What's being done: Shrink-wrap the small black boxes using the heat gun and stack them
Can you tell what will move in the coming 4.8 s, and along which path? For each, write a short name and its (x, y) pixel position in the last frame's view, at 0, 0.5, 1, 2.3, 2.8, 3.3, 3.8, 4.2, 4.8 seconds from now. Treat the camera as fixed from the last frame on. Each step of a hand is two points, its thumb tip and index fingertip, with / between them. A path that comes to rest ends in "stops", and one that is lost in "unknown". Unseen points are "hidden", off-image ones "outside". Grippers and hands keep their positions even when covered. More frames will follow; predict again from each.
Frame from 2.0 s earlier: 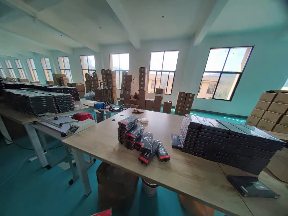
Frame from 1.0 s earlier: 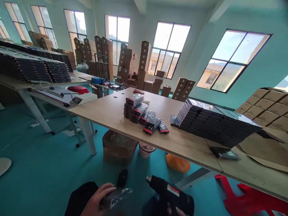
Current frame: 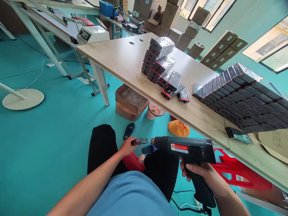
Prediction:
black heat gun: (189, 151) (184, 151) (177, 146) (183, 155) (183, 151) (172, 159) (163, 135) (163, 150) (173, 147)
small black box in shrink film: (140, 142) (139, 143) (139, 143) (129, 132) (133, 132) (133, 133) (129, 137) (126, 140) (132, 139)
left hand: (137, 145)/(140, 141) (139, 147)/(139, 143) (138, 147)/(138, 144) (128, 125)/(131, 129) (130, 121)/(139, 122) (137, 124)/(133, 125) unknown
right hand: (186, 162)/(181, 159) (180, 162)/(176, 159) (172, 157)/(170, 155) (185, 168)/(175, 165) (184, 164)/(174, 161) (170, 173)/(166, 173) (157, 147)/(157, 147) (161, 164)/(158, 161) (170, 153)/(166, 152)

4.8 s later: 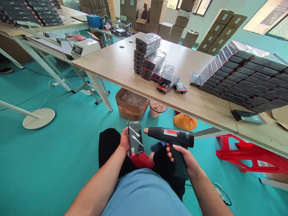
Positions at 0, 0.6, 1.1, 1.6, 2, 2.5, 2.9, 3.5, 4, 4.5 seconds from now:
black heat gun: (175, 139) (165, 138) (178, 135) (172, 131) (167, 142) (168, 137) (166, 139) (157, 147) (157, 134) (157, 148)
small black box in shrink film: (135, 138) (136, 138) (139, 139) (139, 140) (135, 136) (134, 132) (130, 128) (136, 134) (134, 135) (131, 134)
left hand: (129, 127)/(139, 128) (132, 127)/(139, 129) (134, 129)/(141, 130) (134, 129)/(139, 132) (131, 127)/(138, 129) (128, 124)/(136, 124) (122, 121)/(131, 119) (132, 125)/(138, 125) (130, 124)/(138, 126) (129, 124)/(139, 127)
right hand: (172, 146)/(168, 145) (164, 149)/(161, 148) (174, 141)/(171, 140) (164, 139)/(162, 138) (166, 154)/(165, 153) (166, 153)/(166, 154) (160, 156)/(160, 157) (158, 161)/(159, 162) (155, 155)/(155, 157) (160, 163)/(161, 164)

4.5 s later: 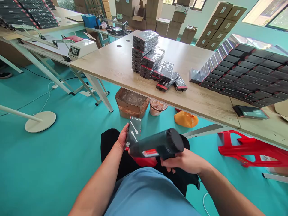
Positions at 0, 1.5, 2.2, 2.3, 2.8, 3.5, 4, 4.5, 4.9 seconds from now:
black heat gun: (160, 147) (165, 140) (174, 138) (164, 143) (168, 137) (159, 135) (172, 133) (180, 139) (179, 142)
small black box in shrink film: (133, 133) (134, 134) (128, 129) (127, 128) (129, 128) (123, 129) (130, 128) (125, 128) (127, 127)
left hand: (130, 123)/(140, 126) (130, 124)/(139, 126) (120, 120)/(128, 121) (118, 121)/(126, 122) (120, 122)/(126, 122) (120, 124)/(123, 126) (120, 125)/(124, 126) (121, 126)/(124, 121) (123, 126)/(125, 124)
right hand: (163, 161)/(164, 162) (168, 155)/(168, 155) (168, 152)/(166, 153) (162, 156)/(162, 159) (161, 150)/(160, 151) (158, 149)/(159, 152) (167, 142)/(164, 141) (179, 151)/(173, 148) (176, 155)/(171, 152)

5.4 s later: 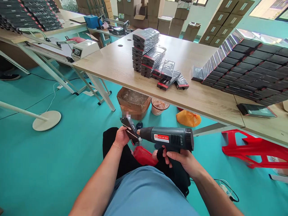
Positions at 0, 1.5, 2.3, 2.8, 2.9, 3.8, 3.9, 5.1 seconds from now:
black heat gun: (171, 139) (170, 141) (175, 132) (170, 125) (165, 127) (157, 134) (156, 135) (157, 143)
small black box in shrink film: (130, 130) (130, 134) (135, 138) (135, 137) (134, 137) (135, 133) (134, 134) (129, 129)
left hand: (127, 128)/(130, 126) (125, 127)/(130, 124) (131, 127)/(141, 129) (130, 127)/(139, 128) (130, 128)/(139, 128) (132, 128)/(137, 127) (131, 127)/(137, 127) (125, 122)/(134, 120)
right hand: (167, 152)/(164, 153) (169, 156)/(167, 155) (172, 136)/(168, 136) (165, 134)/(162, 133) (165, 135)/(162, 134) (158, 149)/(159, 148) (157, 148)/(159, 148) (159, 155)/(160, 155)

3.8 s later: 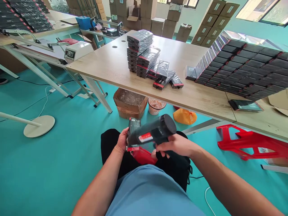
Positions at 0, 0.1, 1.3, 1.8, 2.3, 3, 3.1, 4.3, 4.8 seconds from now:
black heat gun: (155, 133) (154, 133) (156, 141) (166, 136) (160, 133) (172, 133) (174, 133) (171, 137) (173, 128)
small black box in shrink film: (133, 134) (133, 134) (128, 129) (125, 128) (124, 128) (125, 128) (124, 128) (130, 131) (134, 136)
left hand: (130, 128)/(136, 127) (130, 128)/(136, 127) (123, 123)/(132, 121) (117, 122)/(124, 121) (117, 126)/(125, 123) (120, 126)/(124, 122) (120, 126)/(125, 121) (127, 130)/(131, 127) (131, 134)/(134, 131)
right hand: (157, 147)/(158, 146) (156, 145)/(157, 146) (159, 153)/(159, 153) (160, 149)/(159, 150) (156, 145)/(157, 147) (169, 141)/(165, 140) (172, 143)/(168, 142) (169, 147)/(164, 145) (169, 138)/(165, 136)

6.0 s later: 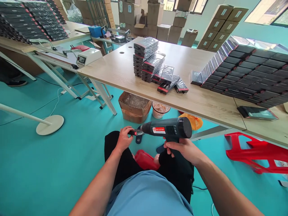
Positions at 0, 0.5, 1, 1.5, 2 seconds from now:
black heat gun: (169, 130) (165, 130) (165, 128) (159, 132) (165, 123)
small black box in shrink film: (136, 133) (134, 131) (127, 129) (127, 131) (131, 127)
left hand: (131, 136)/(134, 130) (129, 136)/(132, 130) (127, 132)/(127, 128) (127, 133)/(128, 128) (125, 130)/(126, 126)
right hand: (163, 145)/(163, 146) (159, 145)/(161, 148) (164, 140)/(162, 138) (157, 144)/(157, 144) (156, 138)/(156, 139)

